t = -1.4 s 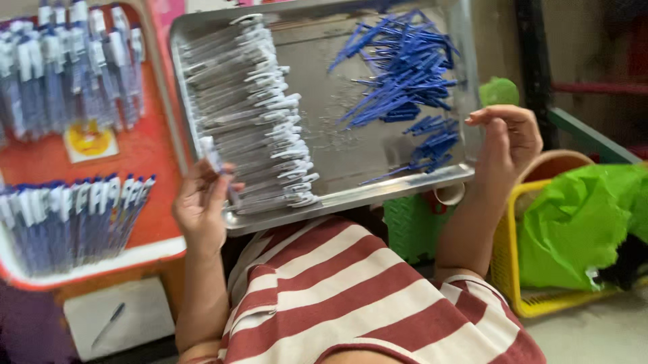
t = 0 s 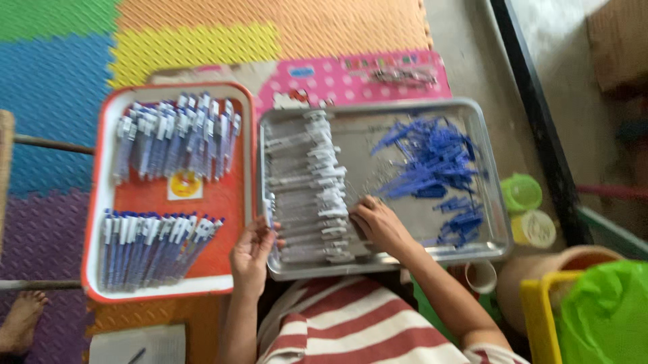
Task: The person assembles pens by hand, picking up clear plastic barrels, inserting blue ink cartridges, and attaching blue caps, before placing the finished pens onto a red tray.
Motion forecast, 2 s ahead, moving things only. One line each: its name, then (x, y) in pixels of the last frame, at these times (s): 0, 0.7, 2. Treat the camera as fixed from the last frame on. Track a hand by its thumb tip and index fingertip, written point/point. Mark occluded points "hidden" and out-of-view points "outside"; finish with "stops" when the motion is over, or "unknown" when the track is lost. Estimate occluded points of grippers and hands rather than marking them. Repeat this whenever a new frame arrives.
left hand: (270, 234)/(266, 218) (276, 233)/(271, 214) (282, 239)/(279, 219)
right hand: (353, 220)/(353, 217) (355, 226)/(352, 217) (375, 224)/(374, 218)

